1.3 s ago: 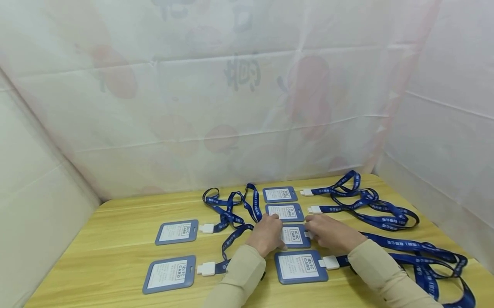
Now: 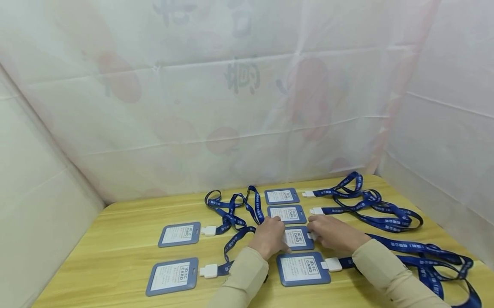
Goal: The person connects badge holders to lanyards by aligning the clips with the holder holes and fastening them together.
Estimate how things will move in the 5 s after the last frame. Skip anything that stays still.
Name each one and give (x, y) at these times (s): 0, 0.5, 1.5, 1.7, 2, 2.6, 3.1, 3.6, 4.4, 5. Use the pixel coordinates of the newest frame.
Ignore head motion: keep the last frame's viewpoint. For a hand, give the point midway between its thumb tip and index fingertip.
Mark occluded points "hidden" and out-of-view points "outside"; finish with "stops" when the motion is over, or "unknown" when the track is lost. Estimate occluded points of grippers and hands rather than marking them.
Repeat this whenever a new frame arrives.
left hand: (291, 247) (291, 247) (292, 248) (292, 248) (292, 248) (294, 230) (287, 222) (282, 216) stops
right hand: (316, 239) (317, 239) (317, 240) (317, 240) (317, 240) (316, 241) (315, 235) (318, 219) (318, 212) (318, 214)

